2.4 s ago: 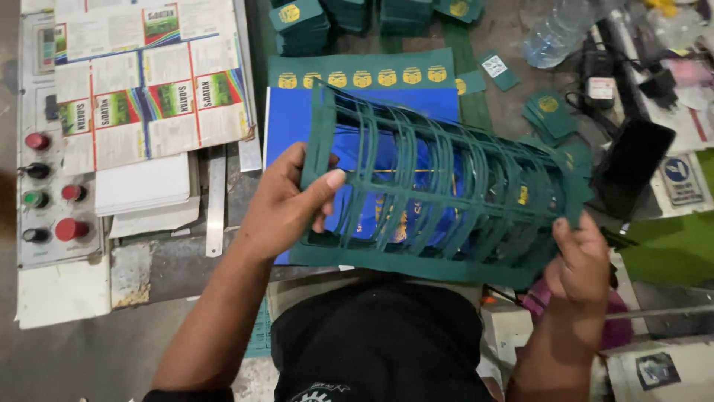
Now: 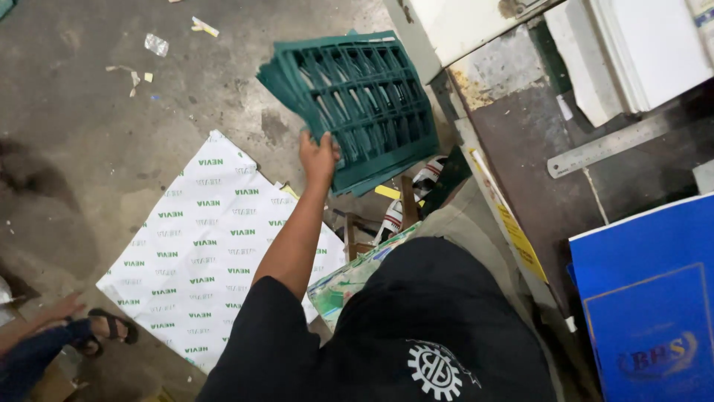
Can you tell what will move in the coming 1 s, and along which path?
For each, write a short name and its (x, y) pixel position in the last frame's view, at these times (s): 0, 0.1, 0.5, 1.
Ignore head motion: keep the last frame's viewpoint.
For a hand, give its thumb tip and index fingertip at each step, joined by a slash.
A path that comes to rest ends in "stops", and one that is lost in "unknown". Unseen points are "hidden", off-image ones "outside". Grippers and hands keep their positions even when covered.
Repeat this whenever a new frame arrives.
stack of green die-cut scrap sheets: (353, 109) (352, 117) (357, 144) (357, 144)
left hand: (330, 133)/(321, 129) (327, 168)/(312, 160) (373, 238)/(370, 233) (397, 140)/(397, 133)

